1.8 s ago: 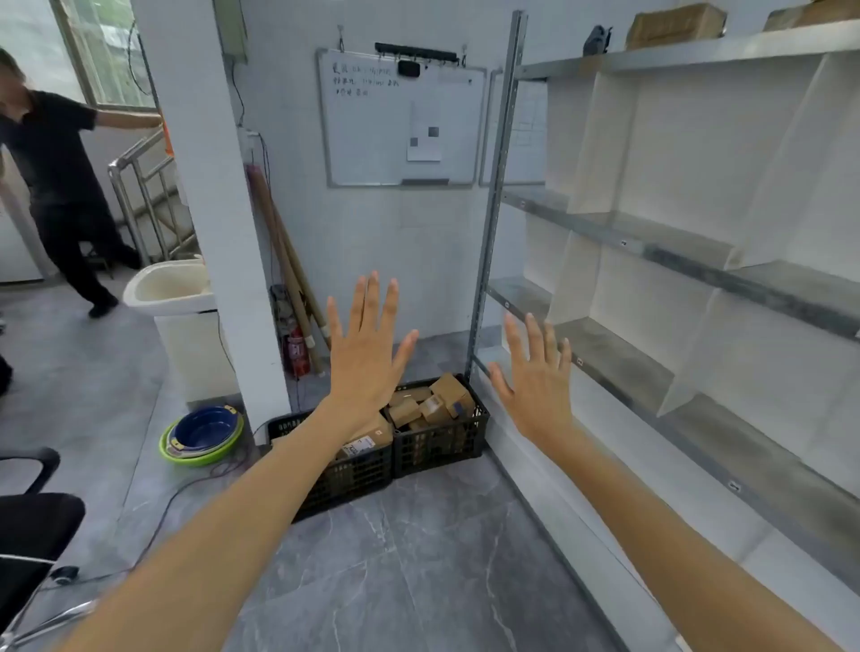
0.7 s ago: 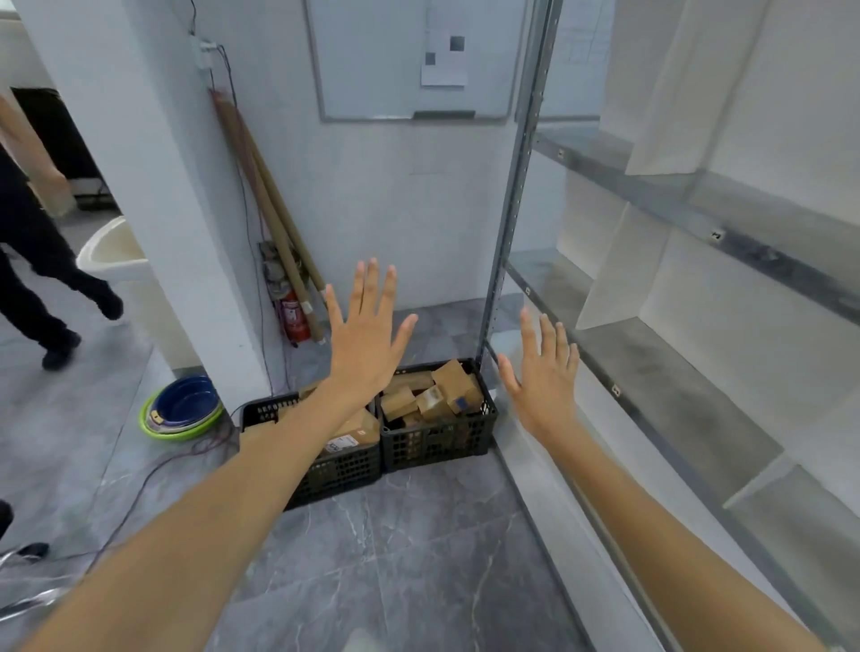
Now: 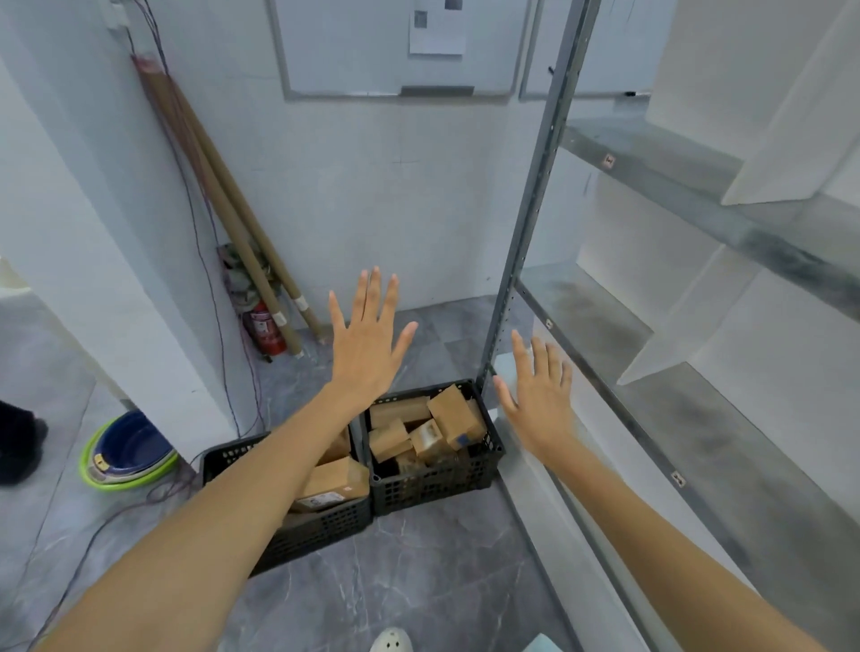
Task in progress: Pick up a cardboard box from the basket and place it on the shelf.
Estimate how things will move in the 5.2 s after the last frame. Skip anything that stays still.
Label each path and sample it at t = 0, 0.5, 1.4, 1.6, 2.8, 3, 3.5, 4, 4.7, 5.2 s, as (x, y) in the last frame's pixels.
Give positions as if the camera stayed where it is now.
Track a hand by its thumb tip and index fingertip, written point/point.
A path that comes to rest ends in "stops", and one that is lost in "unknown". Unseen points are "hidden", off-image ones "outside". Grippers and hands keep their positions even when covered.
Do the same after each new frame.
cardboard box with blue tape: (456, 417) (456, 417) (456, 417) (458, 418) (454, 251) (453, 232) (467, 212) (461, 194) (457, 152) (506, 124)
left hand: (412, 322)/(388, 276) (437, 284)/(418, 254) (451, 368)/(443, 361) (450, 388)/(440, 379) (427, 239)/(417, 238) (420, 212)/(414, 226) (433, 200)/(427, 197) (443, 193)/(414, 178) (441, 155)/(435, 147) (483, 121)/(477, 113)
right hand: (500, 372)/(519, 338) (497, 338)/(511, 312) (484, 403)/(485, 419) (481, 416)/(481, 433) (494, 223)/(495, 228) (492, 220)/(496, 213) (488, 201)/(495, 202) (483, 189)/(501, 185) (478, 160)/(487, 145) (519, 141)/(536, 125)

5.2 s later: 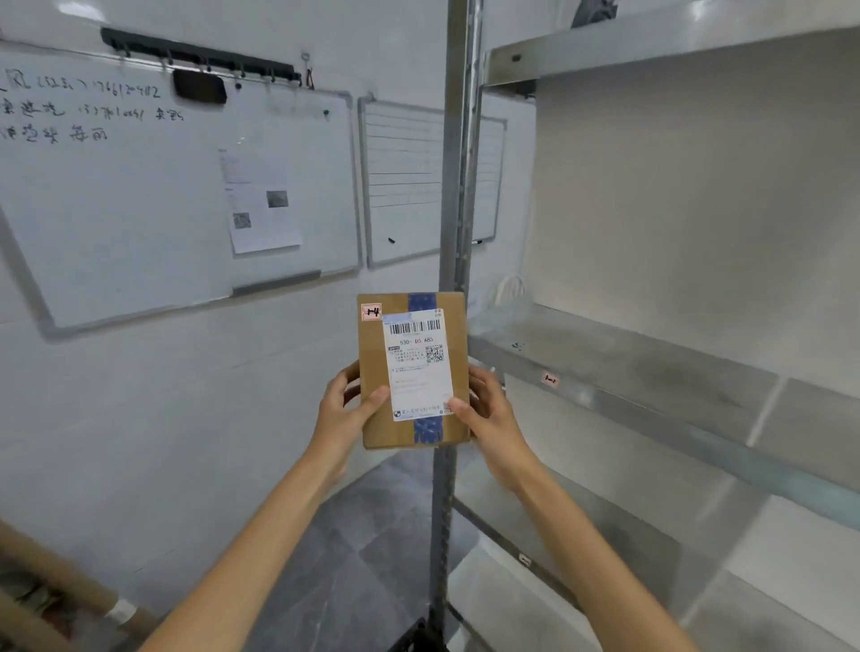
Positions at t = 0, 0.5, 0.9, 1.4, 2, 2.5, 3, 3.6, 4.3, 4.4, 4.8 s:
cardboard box with blue tape: (414, 370) (705, 449) outside hidden hidden hidden hidden hidden hidden hidden hidden
left hand: (390, 385)/(369, 363) (637, 445)/(628, 399) outside unknown
right hand: (448, 399)/(458, 368) (761, 520)/(800, 481) unknown

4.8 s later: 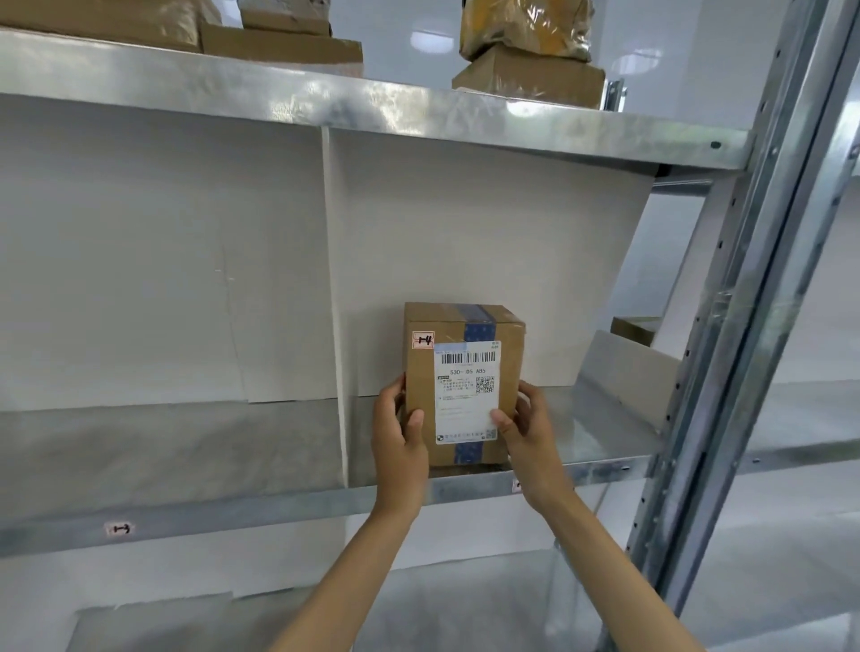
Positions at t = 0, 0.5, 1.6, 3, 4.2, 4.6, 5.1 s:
cardboard box with blue tape: (462, 384) (448, 374) (432, 365) (410, 435) hidden hidden hidden
left hand: (418, 401)/(409, 378) (400, 393)/(392, 369) (400, 388)/(376, 365) unknown
right hand: (492, 406)/(504, 384) (472, 395)/(480, 381) (455, 375)/(468, 360) outside unknown

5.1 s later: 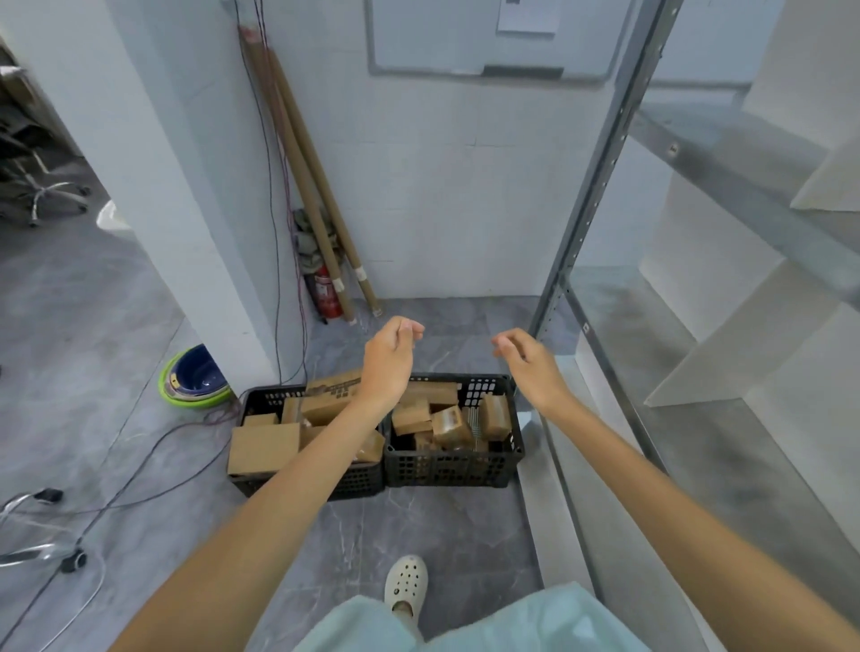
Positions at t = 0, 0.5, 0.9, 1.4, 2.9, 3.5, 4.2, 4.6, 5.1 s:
small cardboard box with red-edged label: (451, 426) (451, 426) (451, 426) (451, 426) (455, 406) (464, 246) (480, 156) (477, 151) (489, 136)
left hand: (405, 323)/(424, 333) (414, 296)/(426, 306) (438, 286)/(448, 298) (435, 305)/(443, 309) (440, 403)/(446, 401) (441, 227)/(452, 247) (455, 147)/(459, 154) (461, 150)/(466, 161) (483, 150)/(468, 142)
right hand: (500, 340)/(490, 344) (483, 311)/(477, 317) (498, 294)/(491, 301) (486, 310)/(478, 316) (468, 404)/(463, 400) (492, 240)/(480, 229) (495, 139)/(496, 164) (493, 154)/(506, 144) (480, 141)/(516, 116)

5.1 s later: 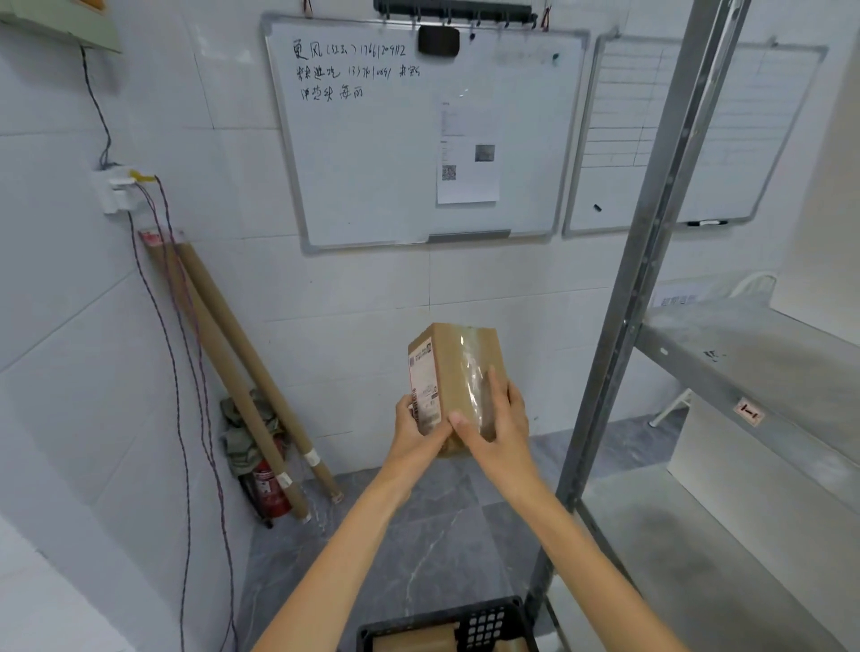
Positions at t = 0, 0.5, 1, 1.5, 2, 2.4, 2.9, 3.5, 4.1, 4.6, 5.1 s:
small cardboard box with red-edged label: (457, 384) (473, 377) (465, 372) (481, 385) (512, 362) (560, 345) (737, 348) hidden hidden hidden hidden
left hand: (453, 409)/(429, 392) (436, 394)/(442, 379) (452, 383)/(454, 382) (443, 369)/(412, 359) (478, 384)/(459, 376) (523, 360)/(500, 338) (668, 337)/(685, 316) unknown
right hand: (448, 410)/(492, 360) (489, 399)/(511, 366) (503, 392)/(504, 369) (525, 412)/(540, 382) (575, 344)/(595, 337) (571, 326)/(608, 294) (786, 323)/(807, 299) unknown

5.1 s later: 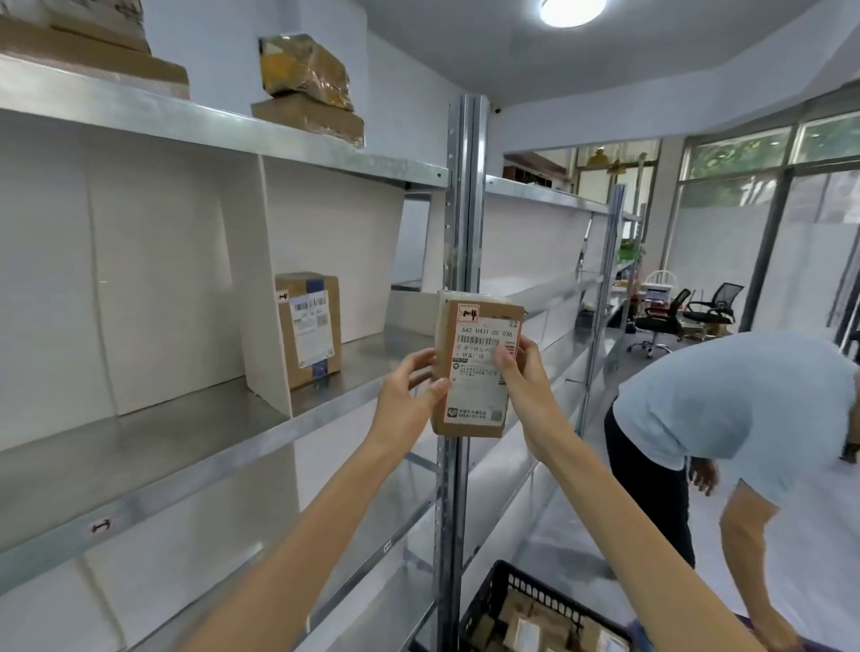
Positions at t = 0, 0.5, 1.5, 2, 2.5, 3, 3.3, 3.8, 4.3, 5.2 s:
small cardboard box with red-edged label: (477, 364) (445, 326) (396, 320) (386, 315) (382, 316) (394, 311) (394, 311) hidden hidden hidden
left hand: (445, 376)/(441, 349) (435, 338)/(420, 318) (389, 338)/(374, 324) (382, 328)/(365, 312) (381, 330)/(365, 313) (391, 314)/(373, 302) (357, 295)/(360, 297) outside unknown
right hand: (496, 346)/(498, 336) (457, 312)/(449, 306) (401, 321)/(397, 299) (389, 321)/(386, 297) (384, 321)/(381, 302) (423, 290)/(417, 279) (387, 284)/(374, 276) outside unknown

